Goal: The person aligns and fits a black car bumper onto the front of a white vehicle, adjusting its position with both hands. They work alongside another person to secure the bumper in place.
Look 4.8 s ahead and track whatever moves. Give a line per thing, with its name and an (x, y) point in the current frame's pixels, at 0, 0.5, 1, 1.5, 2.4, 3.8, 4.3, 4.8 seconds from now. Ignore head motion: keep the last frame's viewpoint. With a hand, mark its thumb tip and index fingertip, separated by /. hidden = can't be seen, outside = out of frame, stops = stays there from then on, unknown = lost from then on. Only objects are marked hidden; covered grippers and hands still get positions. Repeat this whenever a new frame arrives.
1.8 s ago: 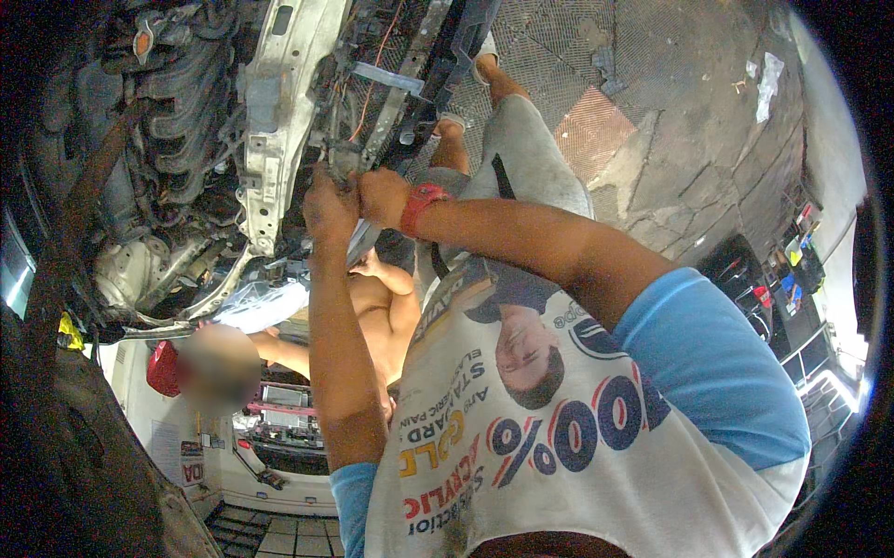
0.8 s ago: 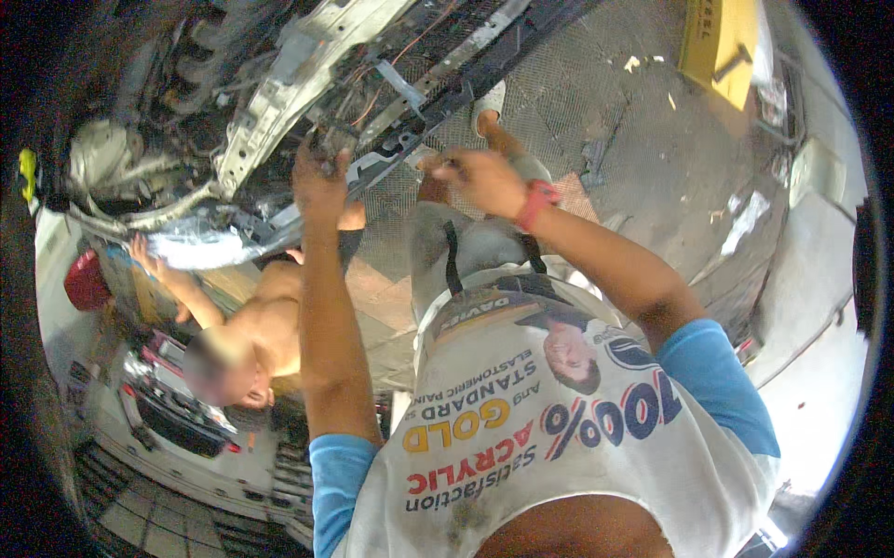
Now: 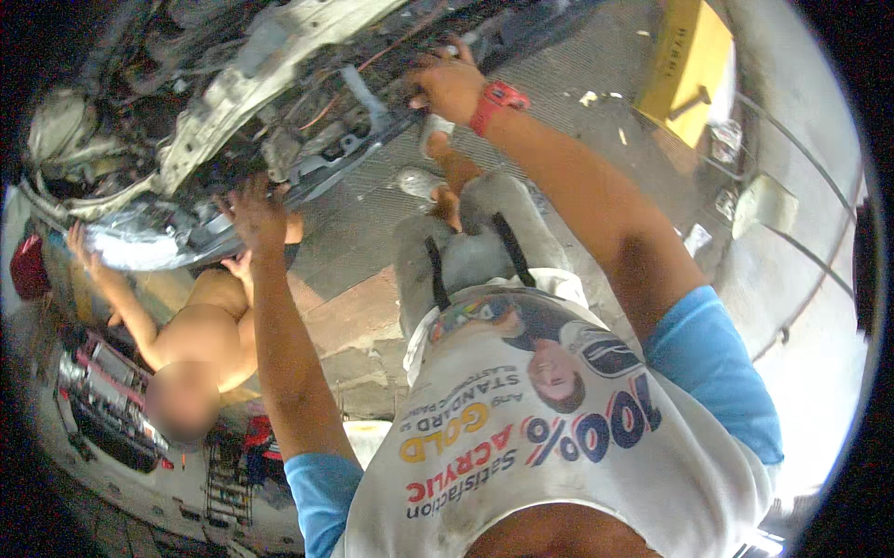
black car front bumper: (370, 128) (413, 124) (533, 55) (559, 40) (537, 37) (553, 14) outside (489, 46)
left hand: (285, 189)/(261, 174) (390, 209)/(392, 207) (558, 56)/(518, 16) (508, 23)/(475, 2) (486, 8)/outside (533, 22)/outside (544, 14)/outside (556, 8)/outside
right hand: (416, 106)/(403, 81) (466, 96)/(487, 61) (588, 27)/(587, 25) (614, 23)/(607, 29) (596, 5)/(599, 20) outside outside outside

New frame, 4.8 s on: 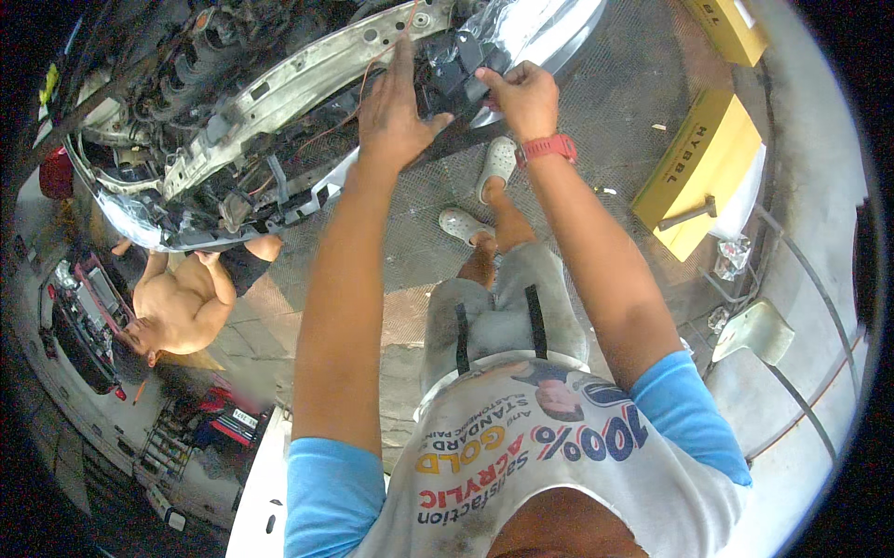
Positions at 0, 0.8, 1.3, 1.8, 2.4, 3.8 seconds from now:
black car front bumper: (342, 165) (364, 171) (355, 155) (264, 230) (244, 230) (228, 237)
left hand: (450, 111)/(404, 35) (418, 343)/(408, 338) (452, 366)/(449, 362) (326, 360)/(332, 354) (322, 341)/(327, 337) (232, 237)/(257, 225)
right hand: (479, 73)/(504, 89) (512, 46)/(520, 69) (478, 109)/(493, 80) (308, 256)/(309, 227) (240, 219)/(240, 197) (200, 240)/(184, 203)

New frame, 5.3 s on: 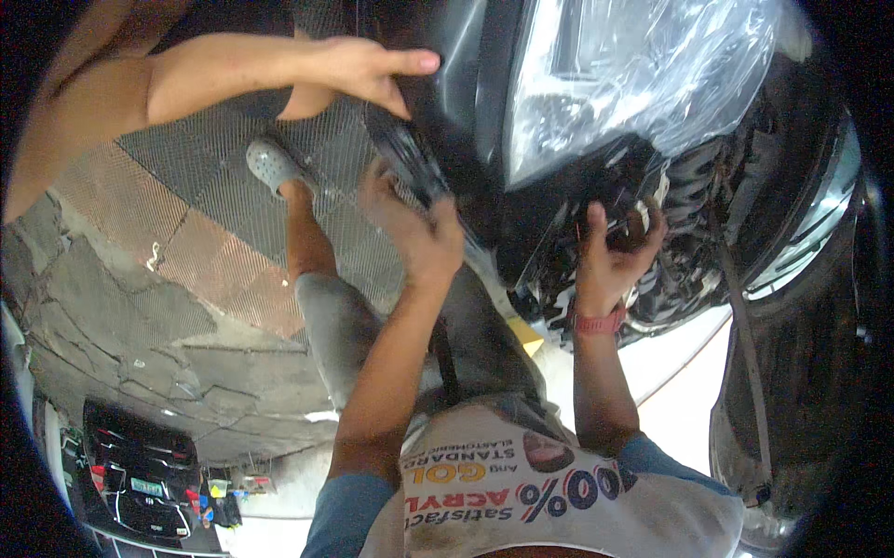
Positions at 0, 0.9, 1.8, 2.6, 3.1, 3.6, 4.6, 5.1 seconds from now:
black car front bumper: (510, 230) (505, 238) (496, 239) (496, 233) (494, 236) (489, 250) (464, 247) (474, 243)
clear plastic headlight wrap: (643, 70) (643, 70) (643, 70) (643, 70) (643, 70) (643, 70) (637, 22) (627, 22)
left hand: (455, 184)/(374, 165) (504, 186)/(446, 166) (490, 182)/(475, 154) (493, 151)/(500, 141) (489, 135)/(489, 118) (481, 163)/(487, 145) (476, 176)/(489, 155) (477, 205)/(494, 187)
right hand: (593, 206)/(639, 195) (586, 236)/(634, 206) (571, 238)/(615, 204) (561, 231)/(607, 195) (561, 232)/(603, 196) (562, 239)/(605, 202) (519, 140)/(496, 129) (513, 118)/(496, 108)

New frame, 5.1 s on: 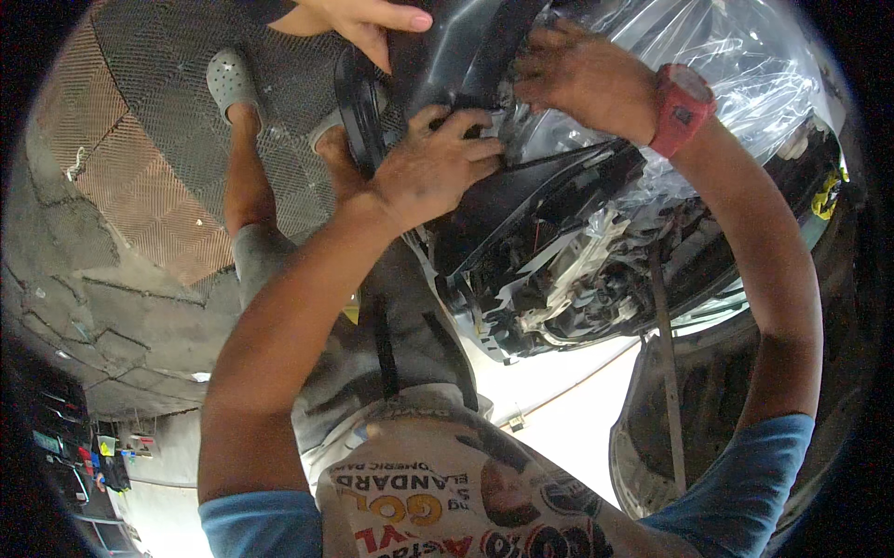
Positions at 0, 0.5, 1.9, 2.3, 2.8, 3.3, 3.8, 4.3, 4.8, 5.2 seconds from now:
black car front bumper: (468, 216) (473, 215) (563, 175) stops
clear plastic headlight wrap: (677, 77) (681, 82) (683, 110) (678, 106) (674, 110) (686, 101) (688, 104) (689, 106) (685, 103) (687, 98)
left hand: (468, 180)/(488, 168) (481, 161)/(485, 148) outside outside outside outside outside outside outside outside
right hand: (545, 108)/(533, 93) (592, 124)/(587, 100) outside outside outside outside outside outside (654, 4)/outside outside

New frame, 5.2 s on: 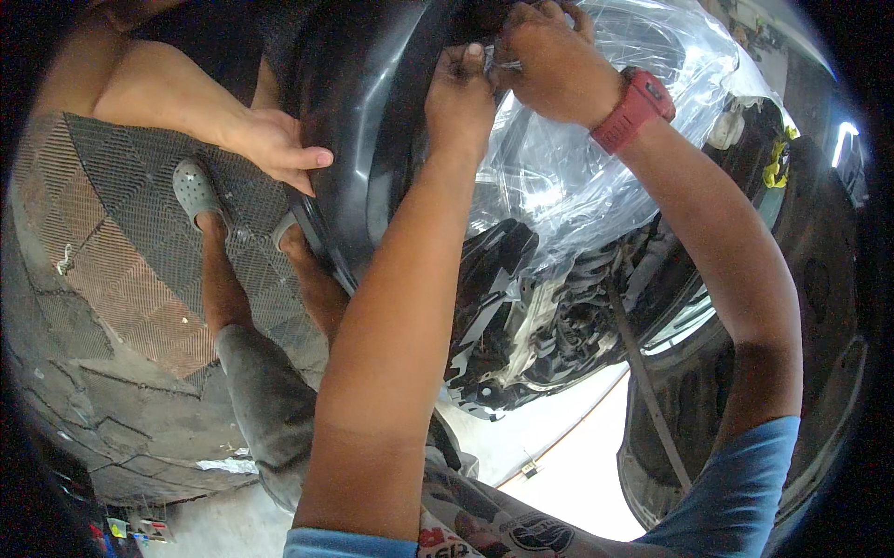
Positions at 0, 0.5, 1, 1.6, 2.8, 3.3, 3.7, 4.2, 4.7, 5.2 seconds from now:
black car front bumper: (461, 272) (461, 272) (461, 272) (461, 272) (435, 299) (424, 297) (446, 293) (435, 299) stops
clear plastic headlight wrap: (594, 139) (589, 140) (586, 138) (580, 146) (586, 178) stops
left hand: (474, 51)/(478, 56) (497, 73)/(501, 71) (503, 58)/(501, 52) (486, 76)/(492, 57) (419, 257)/(424, 220) (459, 277)/(440, 239) (431, 247)/(390, 211) (421, 216)/(350, 168) (418, 223)/(350, 162) (422, 254)/(358, 171)
right hand: (517, 51)/(520, 48) (540, 88)/(538, 76) (529, 52)/(542, 43) (517, 46)/(530, 31) (460, 323)/(498, 297) (471, 324)/(491, 313) (465, 323)/(488, 309) (466, 323)/(488, 309) (469, 326)/(487, 314) (474, 325)/(491, 315)

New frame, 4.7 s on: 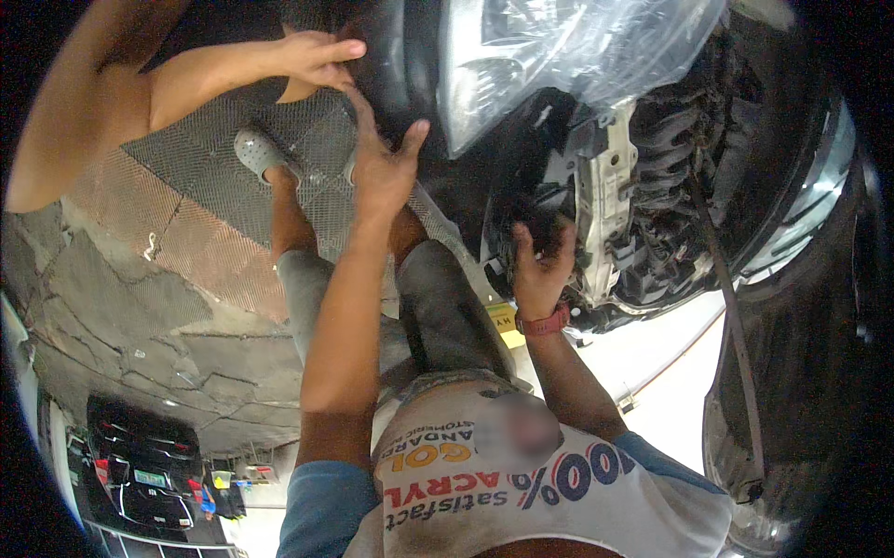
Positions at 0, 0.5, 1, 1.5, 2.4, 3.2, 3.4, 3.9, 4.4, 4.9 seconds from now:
left hand: (433, 122)/(351, 83) (451, 153)/(358, 88) (452, 174)/(355, 90) (429, 152)/(353, 93) (301, 108)/(279, 110) outside outside outside (423, 127)/(399, 102) (428, 127)/(415, 102)
right hand: (517, 227)/(539, 213) (525, 227)/(546, 215) (513, 196)/(538, 192) (523, 196)/(545, 190) (536, 203)/(557, 202) (527, 206)/(549, 202) (521, 208)/(545, 204) (522, 206)/(542, 201) (524, 198)/(550, 200) (331, 244)/(334, 236)

